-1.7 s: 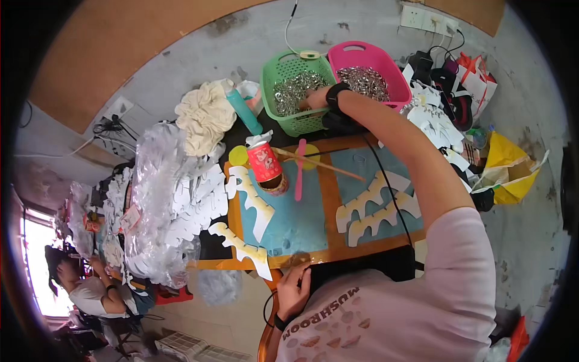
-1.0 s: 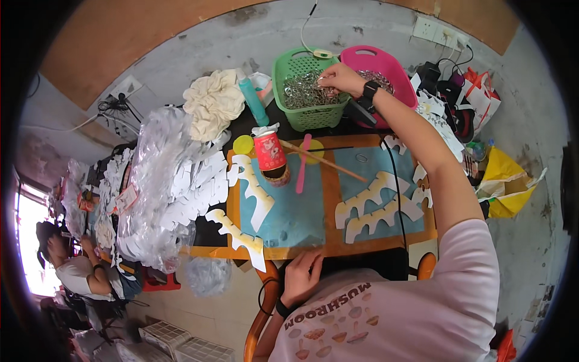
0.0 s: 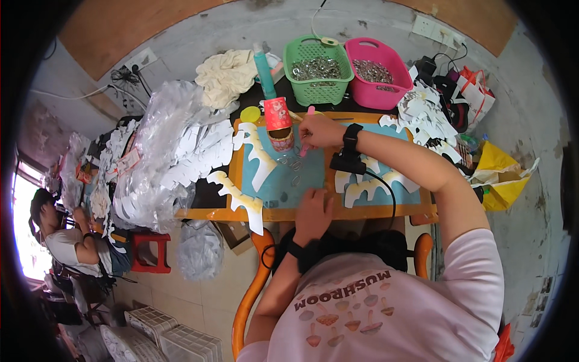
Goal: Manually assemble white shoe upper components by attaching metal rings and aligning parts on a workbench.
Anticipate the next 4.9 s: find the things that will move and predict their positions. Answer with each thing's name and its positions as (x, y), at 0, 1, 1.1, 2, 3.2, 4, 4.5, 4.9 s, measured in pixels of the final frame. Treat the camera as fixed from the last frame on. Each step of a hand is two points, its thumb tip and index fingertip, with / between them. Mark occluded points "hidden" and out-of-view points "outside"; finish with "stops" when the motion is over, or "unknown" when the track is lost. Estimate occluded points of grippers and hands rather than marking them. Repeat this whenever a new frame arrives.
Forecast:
white notched shoe upper piece: (344, 179) (344, 179) (344, 179) (344, 179) (344, 179) (335, 146) (312, 177) (326, 207)
oval metal ring: hidden hidden hidden hidden hidden hidden (406, 167) (342, 193)
left hand: (329, 199)/(325, 192) (296, 179)/(298, 171) (298, 179)/(298, 171) (333, 183)/(326, 183) (331, 189)/(324, 188) (308, 155)/(306, 151) (272, 181)/(278, 170) (291, 197)/(294, 193)
right hand: (304, 141)/(305, 140) (307, 141)/(302, 145) (307, 139)/(301, 143) (409, 185)/(404, 180) (411, 193)/(412, 192) (410, 172)/(411, 172) (408, 161)/(406, 159) (352, 194)/(346, 188)

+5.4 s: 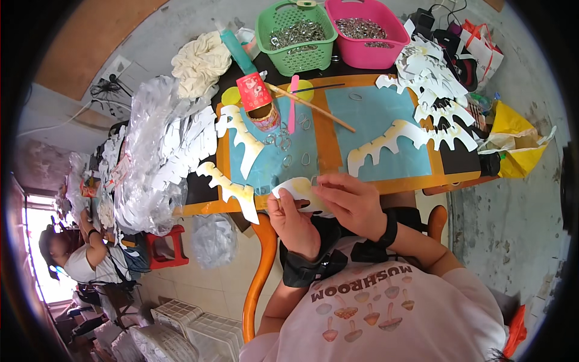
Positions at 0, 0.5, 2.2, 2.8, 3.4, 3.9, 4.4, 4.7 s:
left hand: (279, 191)/(289, 187) (283, 192)/(290, 189) (279, 185)/(284, 186) (284, 185)/(286, 186) (281, 184)/(286, 185) (279, 184)/(285, 185) (277, 185)/(285, 185) (289, 185)/(287, 183)
right hand: (325, 197)/(318, 188) (326, 194)/(317, 184) (316, 187)/(316, 180) (308, 186)/(306, 182) (313, 185)/(316, 178) (314, 186)/(313, 180) stops

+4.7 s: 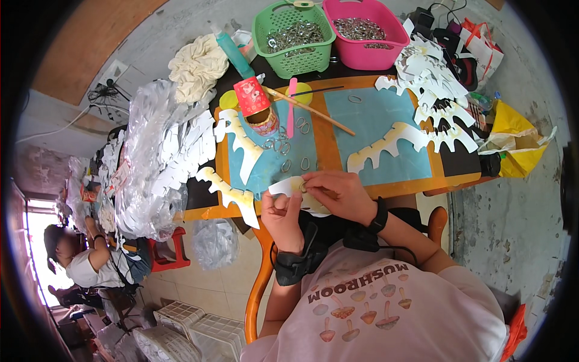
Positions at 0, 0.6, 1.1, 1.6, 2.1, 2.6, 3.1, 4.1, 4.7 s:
white notched shoe upper piece: (303, 194) (306, 195) (307, 198) (310, 204) (316, 197) (435, 171) (466, 168) (409, 172) (379, 161)
white notched shoe upper piece: (385, 143) (385, 143) (385, 143) (385, 143) (385, 143) (385, 143) (389, 140) (373, 118) (373, 118)
oval metal ring: (303, 186) (304, 186) (305, 183) (303, 189) (322, 185) (449, 165) (479, 166) hidden hidden
left hand: (289, 190)/(287, 188) (294, 193)/(290, 190) (299, 193)/(289, 186) (300, 194)/(291, 187) (296, 196)/(306, 180) (384, 177)/(379, 169) (349, 167)/(342, 157) (381, 167)/(375, 156) (330, 199)/(326, 189)
right hand: (313, 191)/(310, 187) (314, 188)/(311, 184) (313, 188)/(312, 183) (308, 192)/(309, 188) (330, 185)/(333, 178) (459, 168)/(464, 163) (484, 168)/(488, 165) (420, 166)/(424, 161) (341, 191)/(342, 183)

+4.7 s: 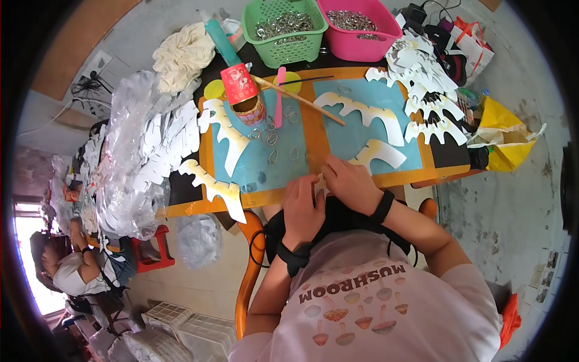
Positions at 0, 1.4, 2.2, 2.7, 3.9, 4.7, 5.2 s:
left hand: (319, 191)/(316, 180) (313, 192)/(321, 171) (324, 206)/(325, 188) (322, 204)/(324, 185) (329, 201)/(331, 183) (315, 192)/(325, 173) (319, 201)/(330, 179)
right hand: (330, 183)/(331, 174) (339, 192)/(335, 184) (337, 186)/(341, 178) (335, 182)/(338, 180) (340, 183)/(349, 178) (337, 178)/(341, 177) (340, 172)/(342, 160)

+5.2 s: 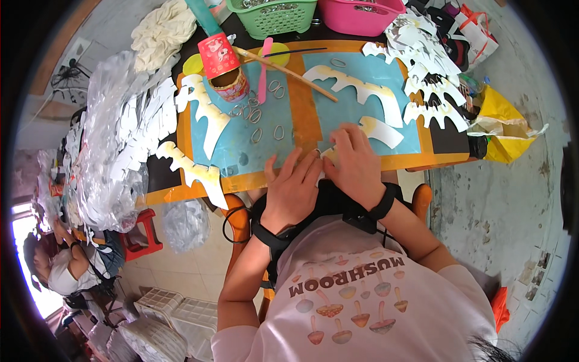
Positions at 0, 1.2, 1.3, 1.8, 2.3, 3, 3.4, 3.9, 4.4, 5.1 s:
white notched shoe upper piece: (367, 129) (357, 136) (356, 135) (355, 136) (355, 136) (355, 136) (354, 134) (353, 134) (353, 133) (354, 129)
left hand: (307, 184)/(320, 161) (298, 165)/(311, 149) (297, 167)/(310, 150) (304, 166)/(316, 151) (313, 163)/(320, 157) (313, 171)/(319, 160) (308, 169)/(317, 159) (307, 179)/(314, 170) (305, 194)/(311, 171) (317, 172)/(318, 163)
right hand: (331, 153)/(334, 140) (330, 173)/(326, 162) (330, 174)/(326, 163) (330, 175)/(322, 164) (333, 173)/(324, 164) (330, 171)/(327, 160) (334, 176)/(324, 167) (333, 180)/(322, 165) (336, 181)/(320, 166) (331, 171)/(325, 160)

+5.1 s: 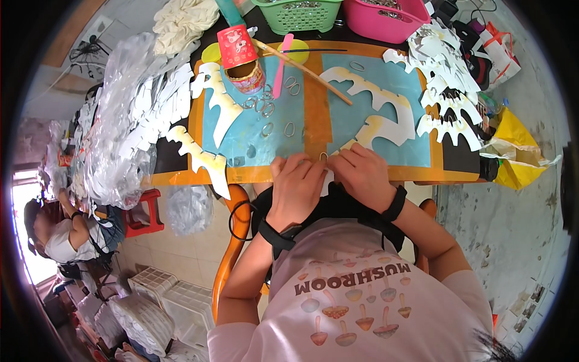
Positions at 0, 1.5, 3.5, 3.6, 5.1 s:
white notched shoe upper piece: (365, 135) (364, 139) (374, 126) stops
left hand: (323, 174)/(325, 164) (312, 193)/(323, 172) (333, 197)/(334, 166) (332, 197)/(334, 165) (318, 196)/(325, 173)
right hand: (338, 174)/(333, 162) (350, 187)/(334, 170) (324, 156)/(315, 145) (325, 152)/(316, 142) (331, 157)/(327, 150)

